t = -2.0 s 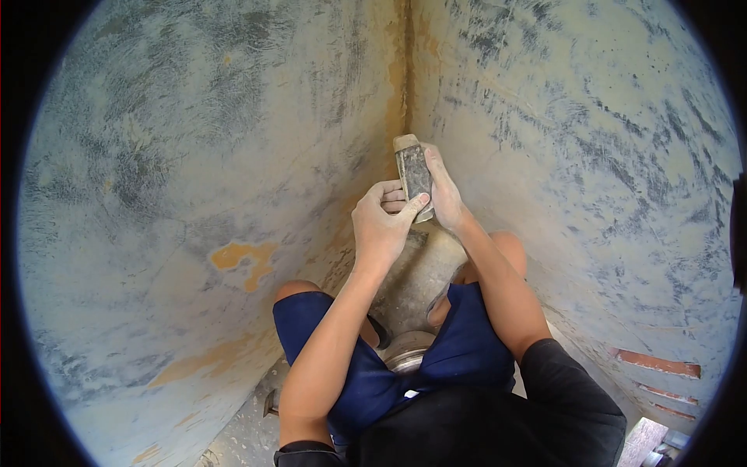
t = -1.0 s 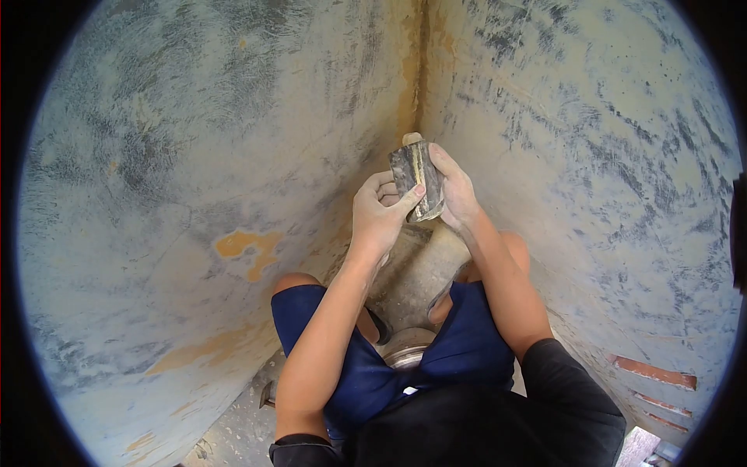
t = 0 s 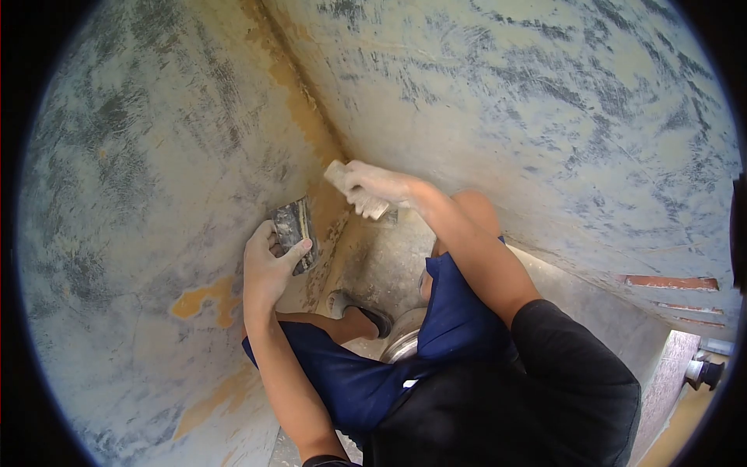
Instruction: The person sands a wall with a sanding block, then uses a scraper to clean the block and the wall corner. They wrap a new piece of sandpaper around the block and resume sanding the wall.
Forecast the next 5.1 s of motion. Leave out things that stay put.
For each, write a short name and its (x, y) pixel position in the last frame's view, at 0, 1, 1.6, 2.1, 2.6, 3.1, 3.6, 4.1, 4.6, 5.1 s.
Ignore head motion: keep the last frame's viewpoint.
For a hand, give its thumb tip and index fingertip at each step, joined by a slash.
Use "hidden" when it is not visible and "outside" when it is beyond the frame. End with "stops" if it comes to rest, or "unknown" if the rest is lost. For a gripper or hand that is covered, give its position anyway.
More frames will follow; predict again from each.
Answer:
dark gray sandpaper sheet: (293, 235) (309, 246) (318, 260) (323, 266) (321, 270) (292, 308) (271, 320) (265, 301) (260, 315) (263, 331)
pale wooden sanding block: (354, 189) (331, 186) (339, 206) (322, 231) (309, 242) (269, 273) (240, 272) (265, 226) (239, 268) (227, 286)
left hand: (308, 240)/(295, 230) (309, 261)/(303, 254) (311, 276)/(305, 264) (314, 280)/(309, 270) (322, 291)/(312, 281) (285, 311)/(289, 299) (249, 317)/(252, 305) (259, 309)/(256, 301) (246, 318)/(237, 304) (251, 335)/(238, 318)
right hand: (341, 191)/(346, 196) (328, 181)/(337, 176) (336, 201)/(342, 194) (329, 241)/(319, 230) (325, 260)/(307, 249) (280, 288)/(259, 274) (239, 280)/(237, 277) (249, 204)/(250, 207) (240, 257)/(228, 258) (228, 275)/(225, 285)

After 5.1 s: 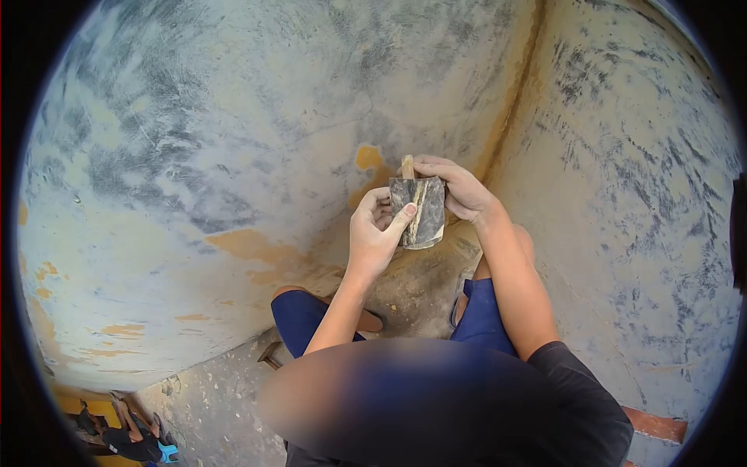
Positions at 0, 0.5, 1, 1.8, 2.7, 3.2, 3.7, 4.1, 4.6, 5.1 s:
dark gray sandpaper sheet: (418, 211) (390, 221) (387, 220) (391, 219) (371, 220) (380, 220) (371, 216) (373, 217) (368, 218) (366, 226)
pale wooden sanding block: (409, 170) (379, 188) (389, 189) (399, 198) (415, 201) (402, 209) (396, 198) (397, 194) (395, 202) (393, 217)
left hand: (413, 204)/(401, 193) (383, 222)/(375, 205) (379, 217)/(374, 199) (409, 228)/(377, 191) (348, 212)/(379, 203) (389, 214)/(377, 212) (381, 220)/(340, 203) (388, 223)/(332, 195) (381, 222)/(356, 190) (342, 214)/(381, 203)
right hand: (420, 164)/(406, 170) (386, 179)/(385, 185) (401, 178)/(389, 179) (393, 201)/(387, 188) (410, 188)/(412, 178) (401, 194)/(395, 187) (395, 199)/(388, 188) (397, 200)/(391, 193) (394, 201)/(388, 192) (392, 195)/(390, 200)

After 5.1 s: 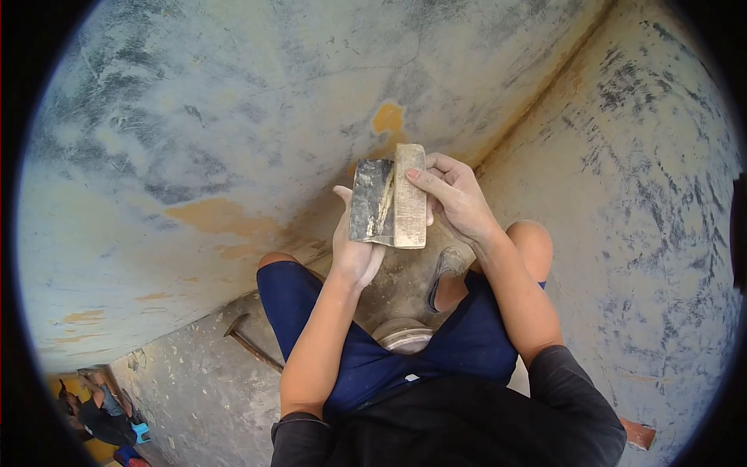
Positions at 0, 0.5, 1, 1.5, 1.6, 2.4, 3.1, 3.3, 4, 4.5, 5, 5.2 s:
dark gray sandpaper sheet: (373, 203) (390, 215) (401, 216) (394, 222) (392, 225) (367, 205) (352, 234) (340, 242) (369, 224) (393, 217) (405, 229) (416, 231)
pale wooden sanding block: (410, 196) (410, 202) (401, 203) (395, 211) (394, 214) (365, 199) (348, 227) (336, 236) (370, 220) (394, 211) (404, 224) (417, 225)
left hand: (346, 185)/(394, 176) (382, 199)/(404, 186) (416, 219)/(403, 180) (407, 223)/(403, 189) (407, 227)/(404, 192) (372, 187)/(375, 181) (358, 218)/(357, 208) (350, 227)/(348, 215) (365, 213)/(374, 210) (382, 224)/(386, 215) (403, 234)/(405, 223) (414, 238)/(413, 222)
right hand: (414, 170)/(406, 174) (408, 177)/(413, 183) (409, 181)/(409, 190) (407, 197)/(412, 206) (408, 200)/(414, 195) (382, 205)/(393, 172) (353, 247)/(352, 207) (338, 258)/(343, 212) (369, 234)/(384, 197) (395, 219)/(411, 193) (413, 226)/(416, 201) (437, 218)/(443, 187)

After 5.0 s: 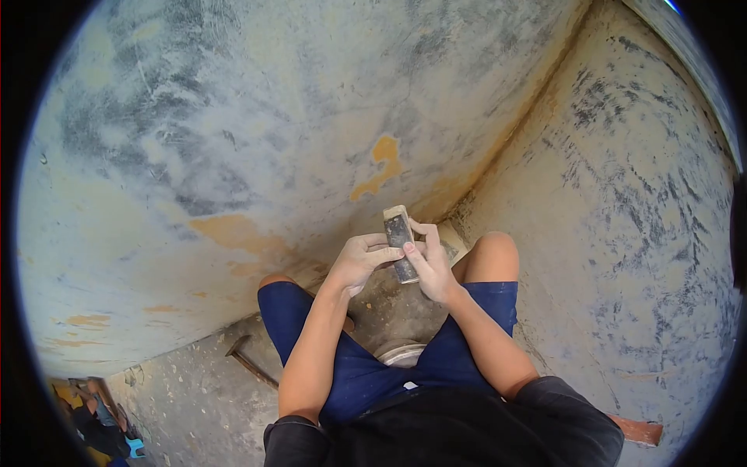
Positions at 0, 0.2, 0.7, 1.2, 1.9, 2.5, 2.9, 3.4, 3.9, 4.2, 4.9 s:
dark gray sandpaper sheet: (402, 246) (411, 248) (412, 246) (389, 215) (378, 185) (440, 134) (421, 148) (443, 126) (399, 156) (446, 121) (380, 174)
pale wooden sanding block: (400, 242) (412, 242) (415, 242) (393, 209) (383, 179) (448, 130) (428, 143) (448, 124) (404, 152) (452, 118) (386, 172)
left hand: (400, 251)/(402, 242) (409, 253)/(408, 240) (409, 254)/(411, 237) (379, 227)/(358, 207) (327, 188)/(260, 177) unknown
right hand: (408, 243)/(411, 222) (429, 235)/(434, 208) (432, 235)/(422, 227) (389, 213)/(399, 207) (376, 182)/(393, 172) (452, 123)/(455, 130) (433, 136)/(443, 136) (438, 121)/(443, 129) (410, 145)/(418, 148) (444, 119)/(450, 124) (376, 172)/(392, 167)

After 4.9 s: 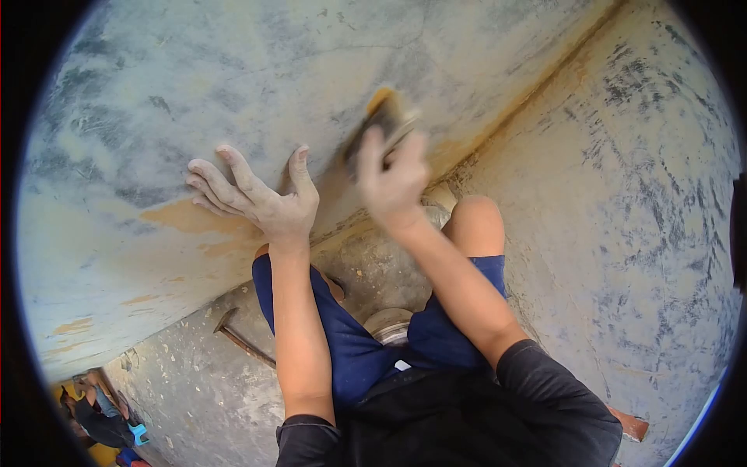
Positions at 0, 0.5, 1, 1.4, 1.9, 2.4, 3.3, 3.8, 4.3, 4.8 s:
dark gray sandpaper sheet: (376, 137) (449, 81) (438, 84) (444, 83) (379, 134) (373, 142) (366, 150) (360, 151) (361, 168) (366, 190)
pale wooden sanding block: (384, 133) (459, 77) (448, 79) (455, 80) (387, 131) (379, 138) (374, 144) (334, 187) (350, 175) (343, 191)
right hand: (370, 133)/(392, 128) (445, 74)/(462, 83) (448, 73)/(454, 76) (451, 67)/(463, 84) (378, 129)/(395, 132) (360, 142)/(384, 143) (364, 144)/(382, 149) (363, 145)/(372, 147) (360, 166)/(377, 147) (374, 208)/(376, 157)

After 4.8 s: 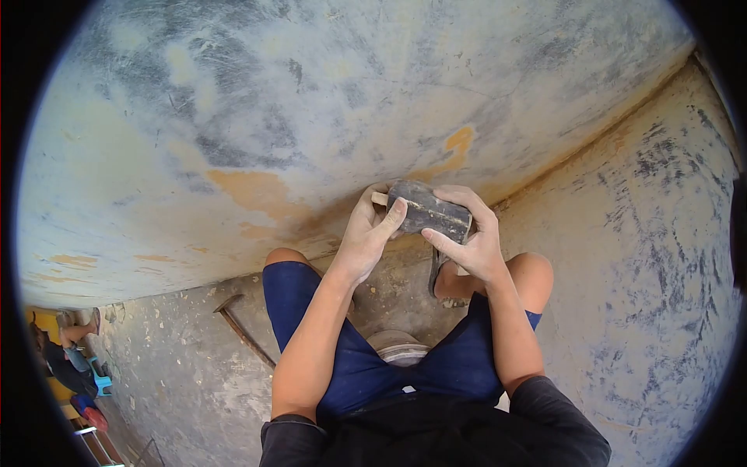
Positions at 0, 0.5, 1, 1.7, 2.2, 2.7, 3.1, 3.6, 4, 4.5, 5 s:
dark gray sandpaper sheet: (427, 211) (436, 210) (423, 216) (426, 228) (417, 231) (413, 231) (414, 224) (431, 226) (446, 209) (440, 194) (455, 156)
pale wooden sanding block: (407, 207) (420, 208) (414, 211) (413, 218) (409, 220) (418, 233) (419, 232) (438, 228) (451, 208) (446, 192) (463, 153)
left hand: (403, 199)/(403, 189) (418, 207)/(408, 180) (410, 200)/(407, 181) (422, 219)/(417, 197) (406, 211)/(405, 200) (391, 199)/(416, 208) (391, 199)/(416, 208) (409, 212)/(424, 208) (428, 211)/(432, 203) (427, 208)/(434, 197) (405, 193)/(416, 205)
right hand: (433, 228)/(445, 185) (436, 230)/(447, 191) (427, 235)/(431, 199) (419, 238)/(422, 218) (408, 242)/(415, 215) (428, 262)/(440, 204) (415, 256)/(430, 217) (430, 227)/(446, 215) (461, 203)/(465, 197) (442, 193)/(451, 192) (455, 143)/(468, 156)

